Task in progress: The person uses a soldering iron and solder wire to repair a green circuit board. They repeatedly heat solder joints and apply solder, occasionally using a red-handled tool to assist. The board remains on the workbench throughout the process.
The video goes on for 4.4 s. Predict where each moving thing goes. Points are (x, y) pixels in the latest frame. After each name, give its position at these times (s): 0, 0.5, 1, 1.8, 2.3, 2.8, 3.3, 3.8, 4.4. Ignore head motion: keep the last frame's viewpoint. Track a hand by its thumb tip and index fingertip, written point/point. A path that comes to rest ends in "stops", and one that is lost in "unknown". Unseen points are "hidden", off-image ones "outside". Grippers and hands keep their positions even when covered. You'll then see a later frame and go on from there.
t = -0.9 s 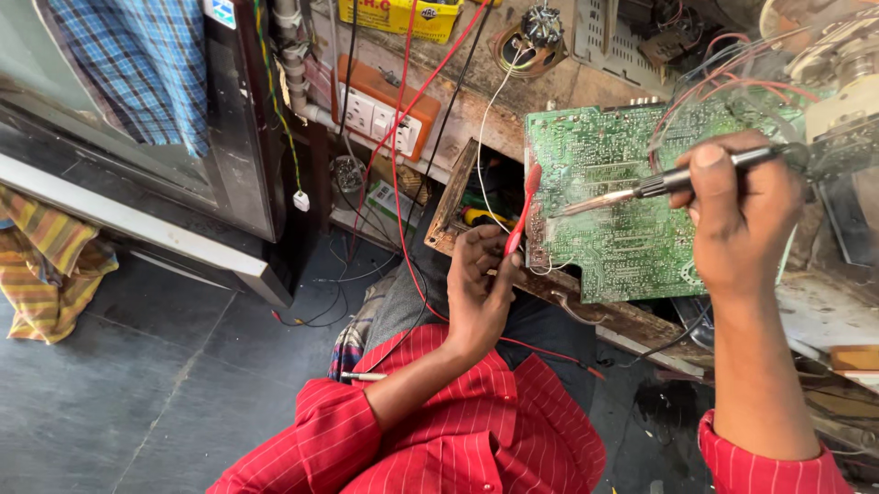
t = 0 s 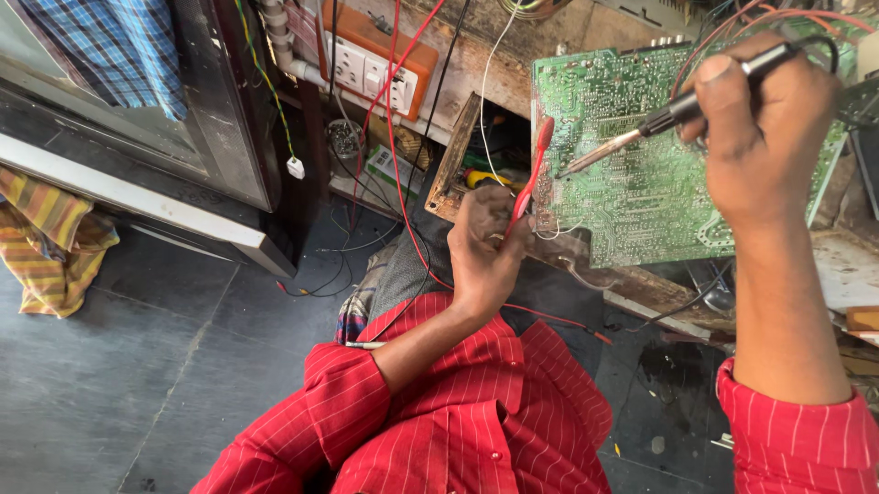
black-handled soldering iron: (670, 117) (664, 112) (664, 107) (674, 105) (666, 108) (676, 111) (660, 117) (639, 89) (646, 111)
right hand: (715, 60)/(701, 99) (703, 53)/(693, 95) (703, 49)/(690, 86) (714, 48)/(694, 81) (697, 55)/(678, 85) (719, 55)/(696, 87) (686, 69)/(682, 108) (658, 18)/(679, 66) (670, 55)/(661, 90)

